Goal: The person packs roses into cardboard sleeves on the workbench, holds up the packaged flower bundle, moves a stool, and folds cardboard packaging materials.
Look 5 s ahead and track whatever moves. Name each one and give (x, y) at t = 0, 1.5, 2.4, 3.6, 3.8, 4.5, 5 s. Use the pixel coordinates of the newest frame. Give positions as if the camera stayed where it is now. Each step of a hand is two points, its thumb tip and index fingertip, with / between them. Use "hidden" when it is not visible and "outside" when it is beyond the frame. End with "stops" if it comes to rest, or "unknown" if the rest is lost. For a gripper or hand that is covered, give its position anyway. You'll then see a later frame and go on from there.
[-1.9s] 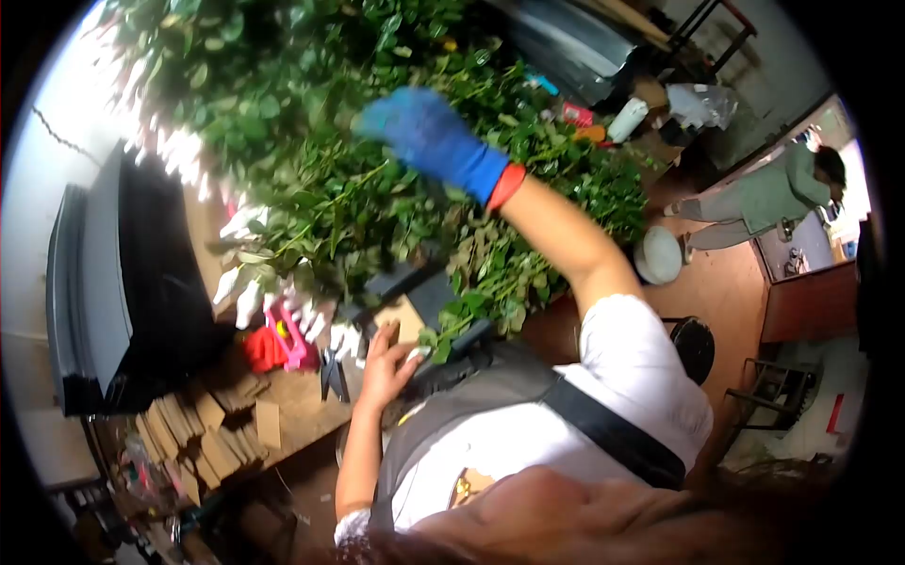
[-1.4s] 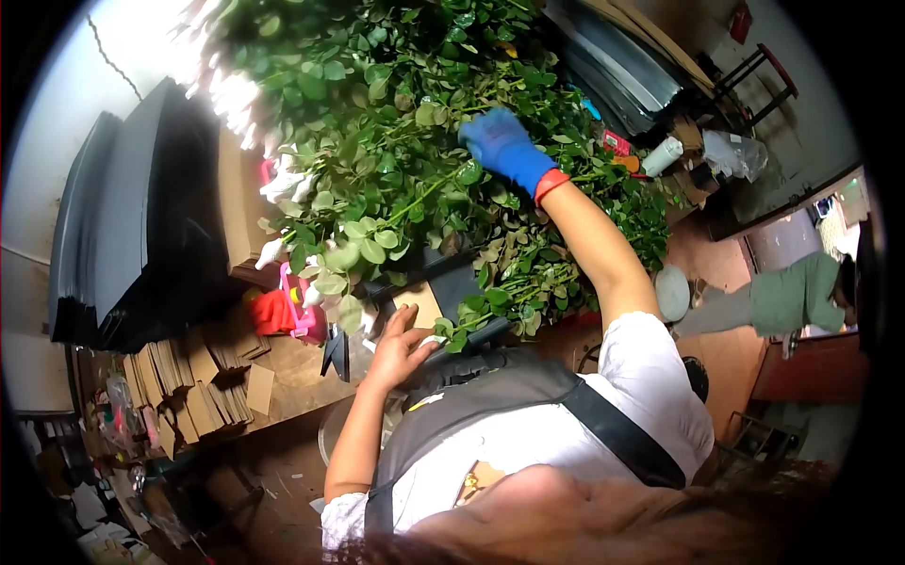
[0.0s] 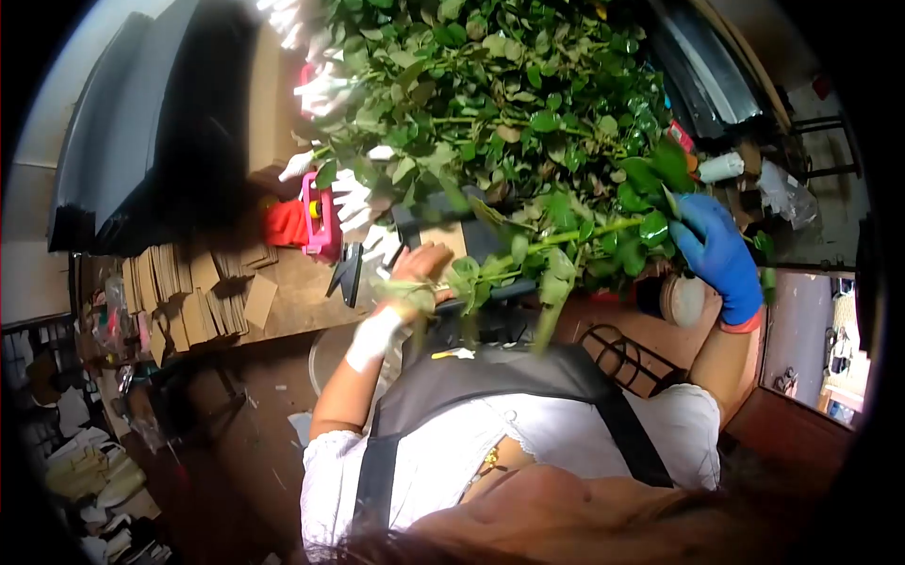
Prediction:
long-stemmed leafy rose: (552, 243) (478, 94) (528, 140) hidden hidden hidden hidden
long-stemmed leafy rose: hidden hidden hidden (469, 50) (485, 54) (549, 156) (546, 227)
left hand: (454, 294)/(445, 255) (451, 276)/(454, 263) (451, 275)/(448, 240) (452, 272)/(447, 239) (453, 273)/(447, 240) (446, 256)/(443, 243) (448, 257)/(436, 225)
right hand: (683, 224)/(666, 196) (532, 105)/(499, 87) (619, 227)/(609, 209) (469, 53)/(466, 25) (500, 74)/(494, 54) (649, 171)/(648, 153) (596, 221)/(591, 206)

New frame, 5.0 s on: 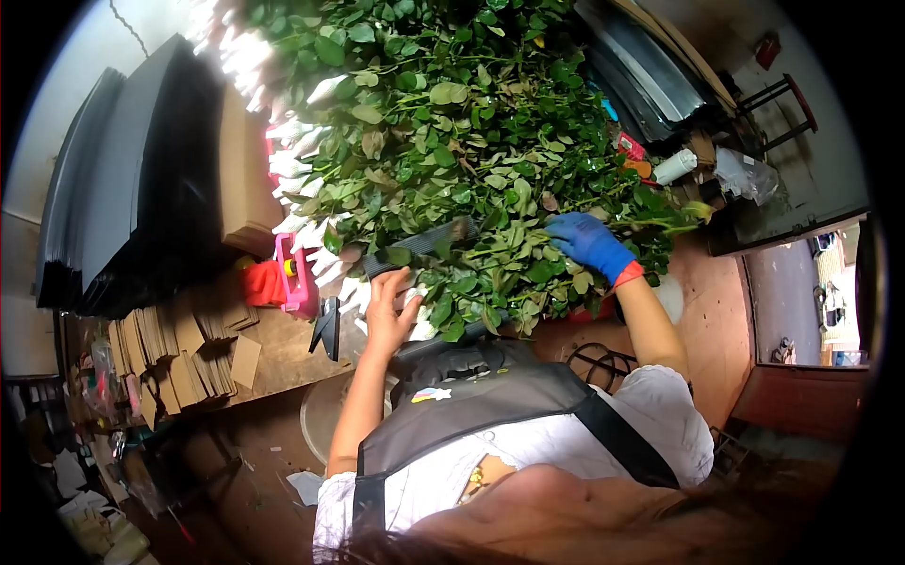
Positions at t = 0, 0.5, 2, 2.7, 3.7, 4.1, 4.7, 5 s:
long-stemmed leafy rose: (509, 257) (507, 272) (478, 252) (490, 251) stops
left hand: (420, 300)/(405, 271) (418, 298)/(414, 273) (415, 297)/(397, 275) (355, 301)/(353, 308) (378, 322)/(366, 326) (400, 303)/(399, 313) (402, 320)/(387, 326) (392, 320)/(386, 333)
right hand: (557, 243)/(551, 230) (491, 193)/(485, 179) (429, 270)/(442, 261) (427, 273)/(436, 263) (429, 290)/(431, 263) (428, 289)/(433, 265) (438, 305)/(428, 263) (438, 299)/(429, 263)

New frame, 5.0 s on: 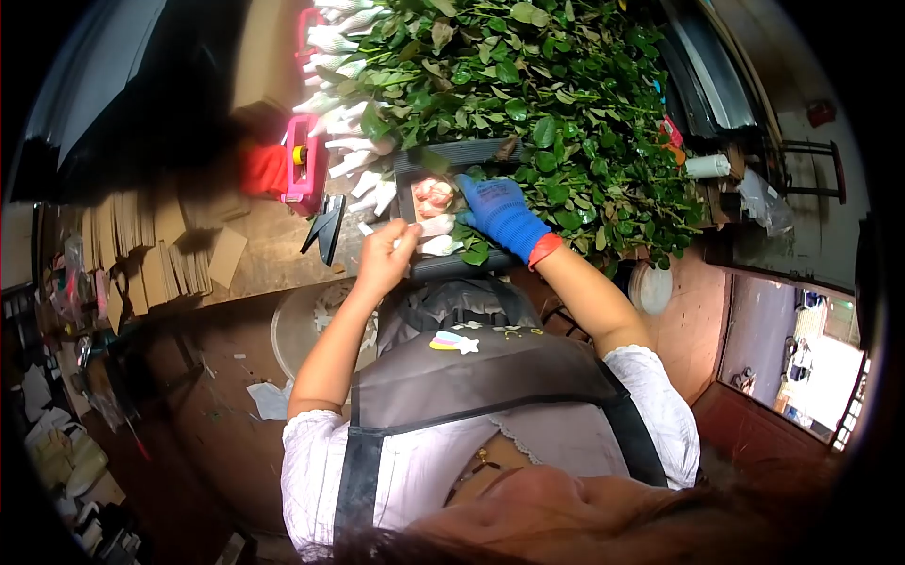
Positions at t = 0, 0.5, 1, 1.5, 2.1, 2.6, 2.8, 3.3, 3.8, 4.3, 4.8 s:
left hand: (414, 229)/(403, 242) (424, 255)/(406, 251) (426, 241)/(427, 256) (340, 303)/(333, 300) (425, 252)/(413, 200) (439, 257)/(413, 198) (441, 244)/(415, 197) (439, 226)/(423, 209) (438, 219)/(422, 204) (437, 200)/(431, 187) (437, 201)/(430, 193)
right hand: (462, 217)/(462, 177) (467, 249)/(470, 232) (469, 246)/(475, 233) (469, 239)/(473, 239) (470, 244)/(474, 241) (451, 232)/(458, 224) (454, 236)/(459, 228) (452, 220)/(456, 209) (443, 199)/(457, 190) (447, 204)/(457, 194) (447, 201)/(464, 189)

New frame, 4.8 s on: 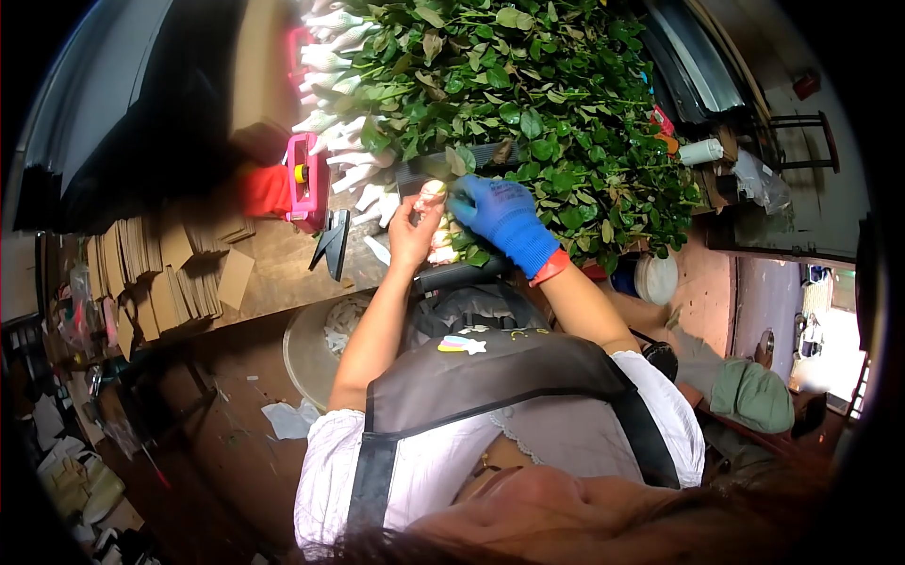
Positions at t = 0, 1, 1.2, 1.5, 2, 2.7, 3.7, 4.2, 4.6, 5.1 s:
small brown cardboard piece: (235, 278) (235, 278) (235, 278) (235, 278) (238, 298) (438, 227) (450, 228) (431, 199) (426, 198) (420, 196)
black corrugated wrapping sleeve: (455, 164) (455, 164) (455, 164) (455, 164) (455, 164) (455, 164) (477, 269) (449, 250) (454, 238) (460, 223)
left hand: (440, 208)/(433, 201) (436, 213)/(430, 207) (435, 213)/(428, 204) (437, 216)/(434, 203) (423, 215)/(417, 212) (438, 214)/(431, 203) (457, 254)/(441, 188) (443, 211)/(443, 187) (435, 216)/(433, 202) (442, 252)/(453, 219)
right hand: (451, 208)/(466, 195) (440, 204)/(433, 192) (435, 205)/(430, 193) (346, 269)/(331, 253) (267, 312)/(230, 288) (447, 230)/(454, 233) (513, 286)/(519, 290) (467, 249)/(455, 216) (448, 212)/(447, 199) (437, 186)/(428, 154)

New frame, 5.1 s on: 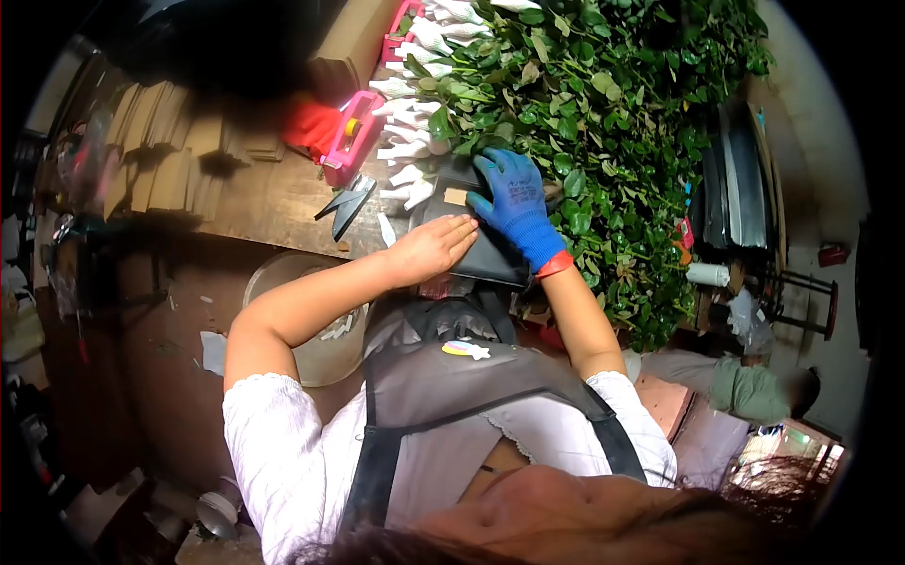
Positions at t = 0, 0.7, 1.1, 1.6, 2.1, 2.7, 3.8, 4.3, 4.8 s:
black and silver stapler: (348, 203) (348, 203) (348, 203) (374, 217) (412, 217) (410, 219) (395, 225) hidden hidden
black corrugated wrapping sleeve: (478, 237) (475, 242) (471, 233) (471, 232) (472, 233) (466, 230) (461, 230) stops
left hand: (450, 256)/(474, 231) (452, 269)/(472, 237) (372, 233)/(360, 207) (374, 244)/(369, 218) (392, 243)/(391, 217) (390, 243)/(393, 220) (389, 249)/(385, 246) (372, 204)/(375, 195) (383, 184)/(387, 177)
right hand: (474, 195)/(480, 163) (480, 225)/(469, 208) (472, 238)/(465, 213) stops

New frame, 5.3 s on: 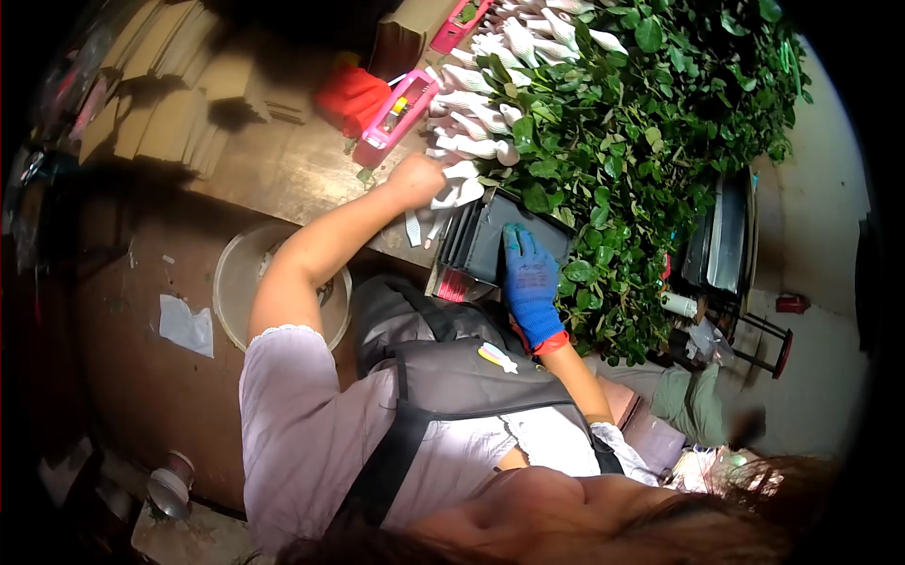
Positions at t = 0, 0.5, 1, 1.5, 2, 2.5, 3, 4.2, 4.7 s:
black and silver stapler: hidden (391, 214) (557, 288) (589, 279) (560, 288) (585, 288) (392, 210) stops
black corrugated wrapping sleeve: (499, 240) (520, 248) (567, 254) (544, 257) (522, 250) (513, 245) stops
left hand: (431, 183)/(428, 180) (378, 231)/(379, 209) (575, 296)/(564, 255) (536, 286)/(569, 242) (533, 281)/(552, 249) (544, 289)/(559, 254) (405, 234)/(389, 201) (566, 291)/(587, 264) (385, 157)/(377, 129)
right hand: (513, 257)/(511, 227) (541, 279)/(555, 253) (545, 325)/(592, 269) (578, 300)/(605, 272) (557, 313)/(569, 286) (576, 303)/(591, 284) (581, 293)/(587, 276) (577, 292)/(571, 281) (562, 300)/(562, 281)

